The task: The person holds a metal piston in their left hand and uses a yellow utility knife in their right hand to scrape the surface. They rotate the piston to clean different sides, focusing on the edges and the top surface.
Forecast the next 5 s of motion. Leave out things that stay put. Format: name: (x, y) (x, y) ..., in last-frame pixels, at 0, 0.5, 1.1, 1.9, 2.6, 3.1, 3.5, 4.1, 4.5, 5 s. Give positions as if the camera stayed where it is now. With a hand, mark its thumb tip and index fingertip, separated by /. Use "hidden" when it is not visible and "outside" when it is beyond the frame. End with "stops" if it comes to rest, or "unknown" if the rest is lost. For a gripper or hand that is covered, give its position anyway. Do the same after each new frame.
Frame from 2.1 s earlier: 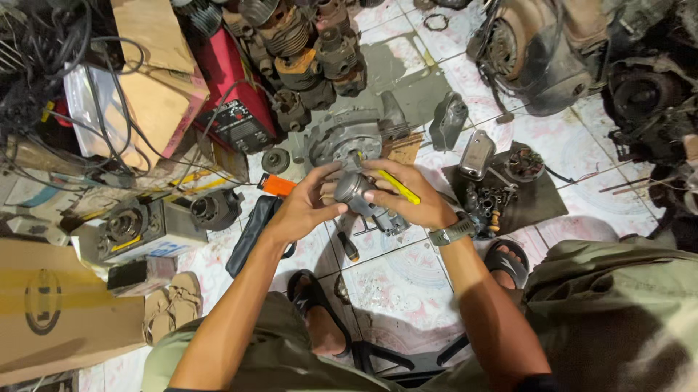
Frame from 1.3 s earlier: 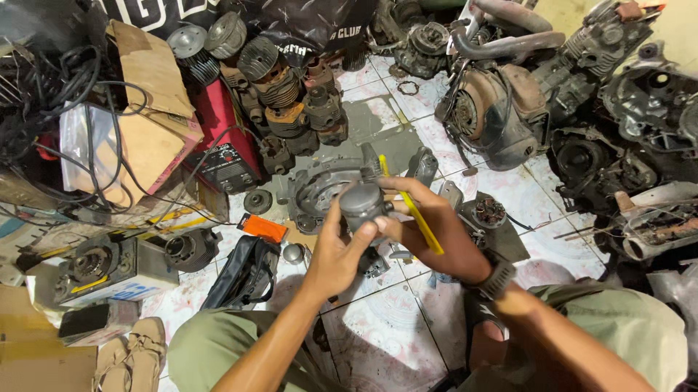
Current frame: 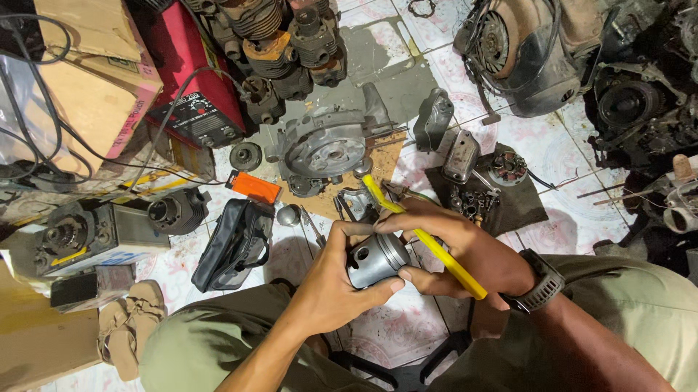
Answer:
metal piston: (377, 260) (379, 263) (379, 266) (371, 249) (369, 244) (365, 244) (367, 244) (365, 246) (364, 245) (364, 253)
yellow-handled brush tool: (428, 240) (423, 247) (424, 247) (427, 232) (421, 236) (415, 238) (417, 239) (423, 237) (425, 233) (424, 225)
left hand: (394, 283)/(372, 234) (396, 283)/(371, 236) (397, 288)/(375, 236) (383, 266)/(360, 229) (378, 253)/(352, 225) (381, 259)/(348, 227) (382, 262)/(348, 227) (379, 266)/(346, 224) (380, 268)/(358, 209) (361, 243)/(371, 217)
right hand: (401, 272)/(377, 230) (399, 273)/(381, 240) (402, 271)/(384, 238) (404, 256)/(379, 213) (391, 256)/(380, 217) (392, 259)/(376, 217) (401, 262)/(378, 212) (392, 268)/(390, 215) (391, 260)/(388, 210) (386, 255)/(387, 203)

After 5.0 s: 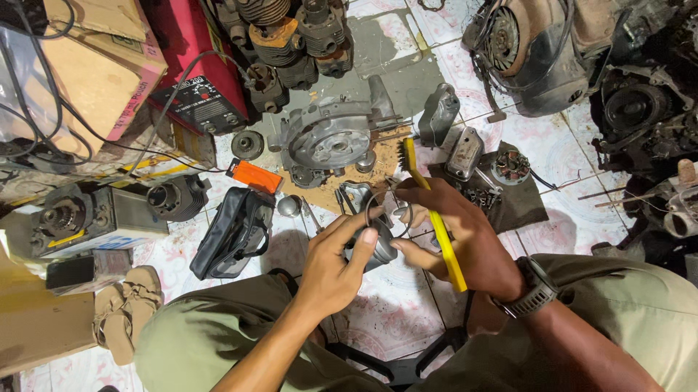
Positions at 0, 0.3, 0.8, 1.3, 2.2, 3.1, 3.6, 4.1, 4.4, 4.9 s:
metal piston: (372, 244) (370, 231) (334, 156) (258, 94) (274, 70) (292, 172) (328, 199) (329, 202) (324, 201) (318, 195)
yellow-handled brush tool: (435, 218) (429, 205) (413, 137) (368, 111) (362, 110) (362, 133) (391, 182) (382, 191) (380, 193) (379, 206)
thin piston ring: (388, 213) (389, 207) (371, 149) hidden hidden hidden hidden hidden hidden hidden
left hand: (371, 233)/(381, 209) (366, 218)/(373, 189) (338, 166)/(332, 145) (234, 49)/(241, 93) (262, 41)/(270, 55) (275, 162)/(284, 154) (341, 211)/(322, 172) (318, 194)/(323, 172) (308, 195)/(313, 175) (305, 194)/(303, 173)
right hand: (394, 246)/(399, 194) (392, 226)/(391, 183) (386, 133)/(380, 114) (352, 116)/(352, 102) (348, 114)/(345, 100) (354, 134)/(349, 120) (367, 153)/(353, 144) (353, 187)/(343, 160) (359, 180)/(346, 167) (368, 192)/(345, 178)

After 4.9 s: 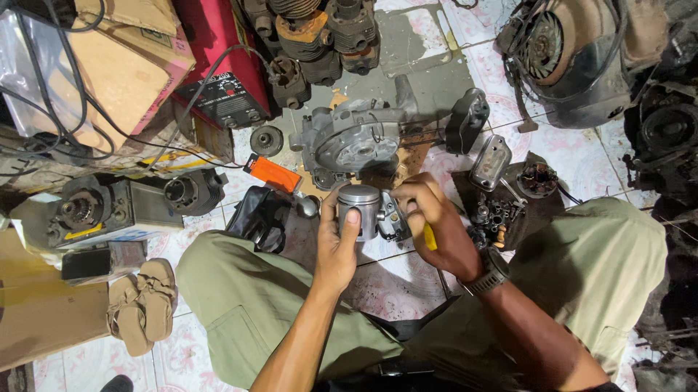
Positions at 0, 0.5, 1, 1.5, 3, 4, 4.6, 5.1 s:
yellow-handled brush tool: (428, 231) (408, 238) (409, 238) (417, 227) (415, 228) (415, 228) (416, 222) (419, 218)
left hand: (346, 211)/(342, 186) (370, 230)/(347, 179) (348, 220)/(347, 178) (343, 211)/(352, 185) (334, 222)/(348, 191) (326, 209)/(354, 181) (336, 207)/(344, 178) (335, 203)/(343, 176)
right hand: (416, 214)/(391, 197) (390, 219)/(385, 222) (390, 215)/(388, 219) (399, 203)/(399, 219) (399, 211)/(394, 222) (396, 206)/(398, 214) (394, 206)/(393, 210) (402, 200)/(402, 215)

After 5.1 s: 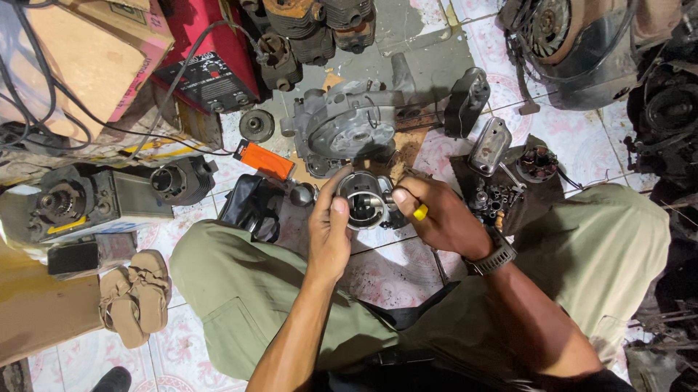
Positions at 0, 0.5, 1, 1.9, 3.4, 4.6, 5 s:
metal piston: (362, 200) (363, 198) (367, 191) (364, 193) (369, 198) (376, 202) (380, 201)
yellow-handled brush tool: (420, 212) (416, 211) (445, 191) (406, 190) (459, 192) (434, 203) (431, 201)
steel piston pin: (382, 203) (386, 197) (406, 186) hidden hidden hidden hidden
left hand: (331, 197)/(339, 167) (334, 190)/(343, 163) (344, 186)/(352, 163) (341, 184)/(348, 167) (361, 211)/(351, 165) (377, 213)/(361, 175) (386, 213)/(363, 174)
right hand: (402, 194)/(402, 209) (397, 193)/(404, 208) (419, 183)/(419, 203) (412, 195)/(417, 197) (441, 176)/(414, 168) (397, 216)/(388, 171) (397, 214)/(390, 171)

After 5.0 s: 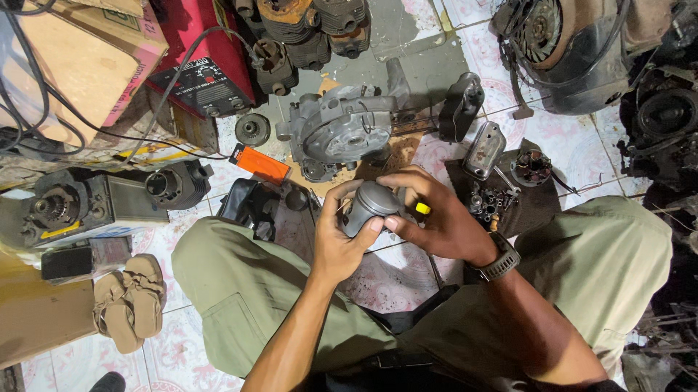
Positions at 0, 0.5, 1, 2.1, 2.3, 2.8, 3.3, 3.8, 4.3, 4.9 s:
left hand: (378, 219)/(356, 181) (375, 212)/(362, 180) (373, 212)/(349, 184) (378, 214)/(353, 182) (373, 212)/(357, 184) (372, 213)/(354, 181) (368, 216)/(351, 181) (368, 218)/(349, 183) (374, 221)/(352, 187) (363, 213)/(357, 183)

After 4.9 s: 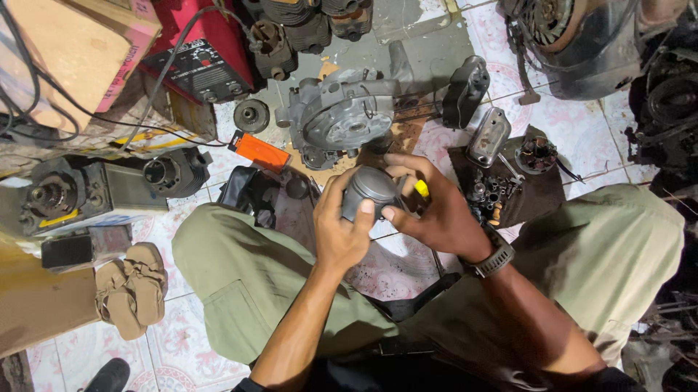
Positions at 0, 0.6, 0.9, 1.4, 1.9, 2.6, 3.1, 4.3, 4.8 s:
metal piston: (370, 193) (365, 193) (369, 199) (371, 202) (373, 204) (370, 201) (353, 195) (363, 193) (367, 196)
yellow-handled brush tool: (421, 188) (413, 199) (413, 207) (415, 215) (420, 215) (426, 219) (419, 215) (425, 218) (418, 229)
left hand: (366, 200)/(359, 168) (364, 197)/(350, 158) (369, 195)/(360, 167) (374, 204)/(361, 180) (370, 207)/(360, 183) (369, 196)/(354, 180) (354, 188)/(338, 179) (379, 197)/(370, 171) (377, 204)/(369, 180)
right hand: (387, 207)/(391, 154) (382, 216)/(373, 166) (384, 217)/(380, 170) (387, 213)/(382, 179) (392, 215)/(383, 182) (389, 225)/(386, 185) (377, 214)/(371, 200) (389, 215)/(377, 207) (392, 232)/(379, 212)

